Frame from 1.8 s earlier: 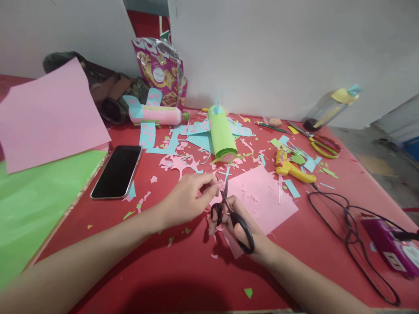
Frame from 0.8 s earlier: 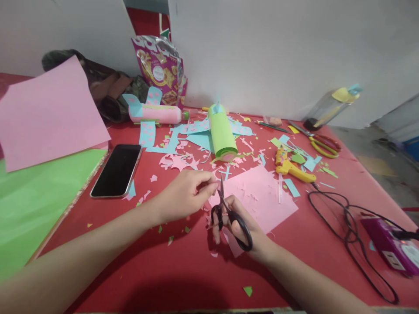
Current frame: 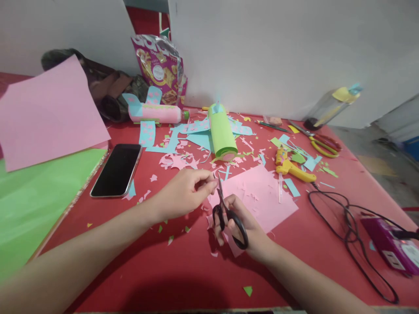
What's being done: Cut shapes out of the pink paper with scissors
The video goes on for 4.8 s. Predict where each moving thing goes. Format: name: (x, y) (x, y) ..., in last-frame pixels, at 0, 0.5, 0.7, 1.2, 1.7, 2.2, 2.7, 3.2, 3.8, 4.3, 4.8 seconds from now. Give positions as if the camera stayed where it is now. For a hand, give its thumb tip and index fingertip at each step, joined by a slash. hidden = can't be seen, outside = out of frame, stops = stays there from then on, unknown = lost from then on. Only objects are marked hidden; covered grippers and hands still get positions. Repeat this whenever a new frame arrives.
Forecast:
black-handled scissors: (225, 209) (228, 208) (228, 208) (227, 208) (229, 211) (228, 212) (227, 213) (225, 212) (249, 190) (245, 195) (240, 198)
small pink paper piece: (217, 181) (220, 185) (220, 184) (220, 186) (221, 190) (221, 191) (220, 191) (220, 191) (228, 201) (227, 206) (226, 207)
left hand: (216, 183)/(208, 194) (221, 183)/(215, 197) (221, 183)/(217, 197) (221, 184)/(212, 200) (223, 190)/(218, 204) (221, 188)/(214, 207) (221, 190)/(213, 208) (223, 189)/(215, 207) (229, 199)/(218, 212) (228, 205)/(219, 220) (223, 204)/(217, 214)
right hand: (230, 220)/(228, 215) (235, 220)/(228, 212) (237, 220)/(229, 213) (232, 219)/(227, 214) (239, 224)/(227, 216) (234, 225)/(226, 219) (230, 224)/(226, 220) (226, 220)/(227, 219) (231, 202)/(246, 196) (227, 206)/(242, 199) (222, 211)/(238, 200)

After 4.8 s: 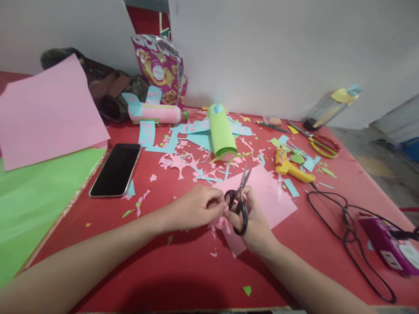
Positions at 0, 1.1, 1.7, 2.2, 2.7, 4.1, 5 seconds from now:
black-handled scissors: (239, 198) (242, 197) (227, 208) stops
small pink paper piece: (225, 207) (226, 198) (217, 179) (218, 182) stops
left hand: (223, 204)/(216, 214) (224, 197)/(216, 209) (217, 180)/(209, 192) (217, 183)/(211, 193) (218, 184)/(213, 194) (217, 183)/(208, 193) (220, 183)/(215, 196)
right hand: (221, 211)/(237, 200) (226, 205)/(242, 199) (235, 227)/(227, 211) (235, 227)/(225, 213) (236, 225)/(226, 212) (231, 220)/(228, 215) (234, 219)/(229, 213)

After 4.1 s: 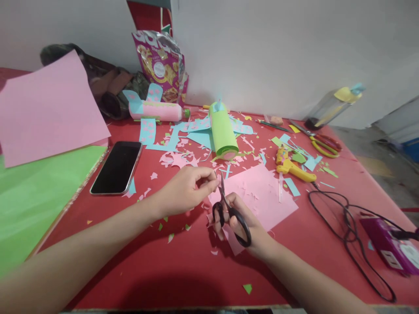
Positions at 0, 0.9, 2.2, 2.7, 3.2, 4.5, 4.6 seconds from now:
black-handled scissors: (226, 207) (229, 206) (252, 191) (254, 190) (251, 192) (231, 202) (227, 207)
small pink paper piece: (219, 180) (221, 182) (230, 199) (230, 199) (230, 200) (214, 173) (210, 165)
left hand: (219, 181)/(210, 191) (222, 182)/(216, 194) (231, 200)/(220, 215) (229, 200)/(219, 212) (230, 199)/(221, 212) (213, 174)/(207, 184) (209, 166)/(202, 177)
right hand: (233, 218)/(229, 214) (235, 217)/(230, 211) (232, 201)/(247, 195) (233, 200)/(249, 194) (230, 202)/(247, 195) (224, 212)/(233, 203) (226, 228)/(228, 208)

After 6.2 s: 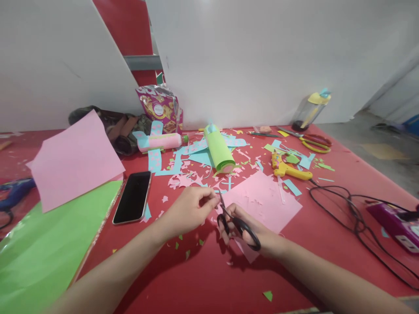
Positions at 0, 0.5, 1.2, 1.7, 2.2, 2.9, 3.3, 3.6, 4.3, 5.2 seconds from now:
black-handled scissors: (230, 220) (231, 216) (231, 213) (230, 216) (229, 218) (229, 218) (228, 217) (229, 217) (244, 198) (243, 201)
small pink paper piece: (218, 197) (219, 195) (223, 197) (222, 199) (222, 200) (222, 199) (222, 199) (222, 199) (229, 209) (229, 211)
left hand: (219, 198)/(209, 210) (219, 195)/(214, 208) (224, 194)/(222, 208) (225, 196)/(220, 211) (222, 200)/(219, 216) (222, 200)/(221, 215) (222, 199)/(218, 214) (222, 199)/(216, 213) (228, 210)/(218, 220) (227, 207)/(222, 218)
right hand: (245, 234)/(230, 223) (243, 225)/(232, 221) (240, 221)/(230, 217) (236, 219)/(231, 220) (232, 221)/(229, 223) (229, 222)/(228, 224) (229, 222)/(229, 223) (229, 223)/(229, 222) (231, 209)/(243, 201) (230, 214)/(243, 204)

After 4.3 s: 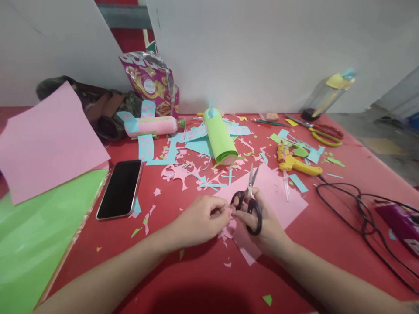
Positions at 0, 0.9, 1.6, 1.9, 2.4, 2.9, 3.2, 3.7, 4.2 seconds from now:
black-handled scissors: (249, 198) (247, 201) (245, 201) (236, 211) (234, 218) stops
small pink paper piece: (231, 210) (231, 212) (230, 203) (217, 185) (221, 190) stops
left hand: (229, 211)/(218, 223) (229, 206)/(222, 219) (227, 201)/(222, 216) (217, 186)/(214, 200) (219, 191)/(217, 205) (222, 194)/(218, 208) (222, 193)/(217, 207) (221, 194)/(216, 207) (219, 195)/(212, 208)
right hand: (234, 211)/(247, 201) (232, 215)/(247, 204) (232, 211)/(246, 202) (239, 226)/(235, 211) (245, 232)/(234, 218) (246, 234)/(234, 220) (244, 231)/(234, 220) (242, 225)/(233, 220) (246, 233)/(236, 222)

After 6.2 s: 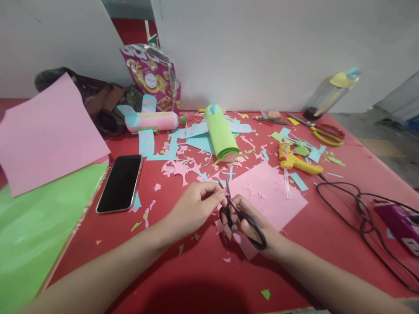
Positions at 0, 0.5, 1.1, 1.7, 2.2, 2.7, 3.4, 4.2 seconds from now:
black-handled scissors: (234, 212) (234, 213) (233, 215) (232, 214) (231, 214) (237, 198) (233, 205) (231, 203)
left hand: (227, 192)/(222, 208) (229, 192)/(227, 211) (228, 194)/(228, 214) (228, 193)/(226, 212) (226, 193)/(225, 213) (222, 191)/(219, 208) (229, 201)/(223, 216) (214, 195)/(210, 199)
right hand: (244, 221)/(236, 215) (242, 223)/(236, 217) (237, 224)/(235, 218) (235, 224)/(235, 218) (234, 224)/(235, 217) (232, 204)/(240, 199) (235, 203)/(231, 198) (236, 206)/(236, 212)

